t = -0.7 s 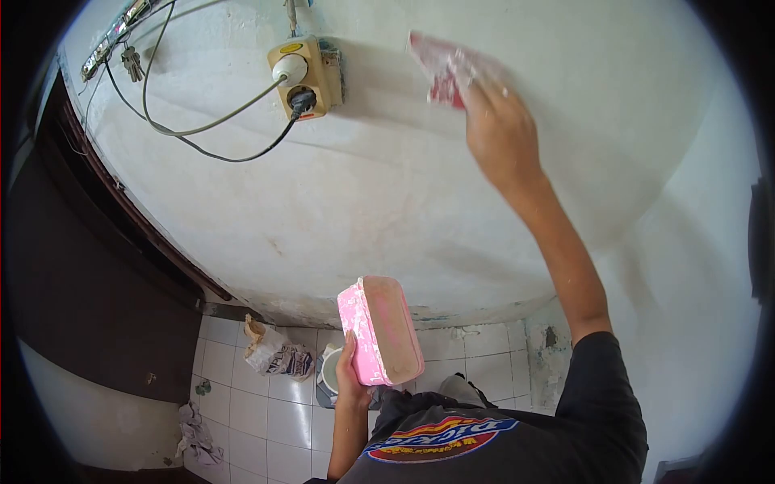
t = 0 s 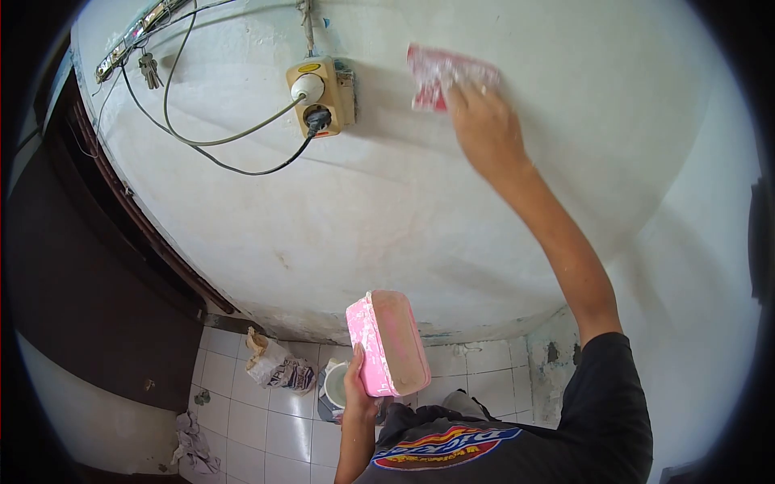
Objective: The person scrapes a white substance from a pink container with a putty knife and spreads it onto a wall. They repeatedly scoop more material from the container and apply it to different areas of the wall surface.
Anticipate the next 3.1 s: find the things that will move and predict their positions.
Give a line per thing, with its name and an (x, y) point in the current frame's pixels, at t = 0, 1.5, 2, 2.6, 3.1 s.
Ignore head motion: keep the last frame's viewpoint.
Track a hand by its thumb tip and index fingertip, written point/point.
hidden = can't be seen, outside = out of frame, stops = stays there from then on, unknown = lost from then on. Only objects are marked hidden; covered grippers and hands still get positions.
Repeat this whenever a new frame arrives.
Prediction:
pink plastic container: (389, 344) (385, 345) (378, 342) (387, 325) (391, 324)
red putty knife: (446, 76) (431, 46) (421, 228) (463, 291) (435, 306)
left hand: (355, 348)/(371, 337) (354, 349)/(369, 338) (346, 350)/(360, 334) (343, 337)/(359, 315) (363, 348)/(366, 323)
right hand: (458, 115)/(452, 91) (450, 88)/(440, 66) (432, 232)/(429, 227) (479, 282)/(473, 277) (444, 316)/(451, 312)

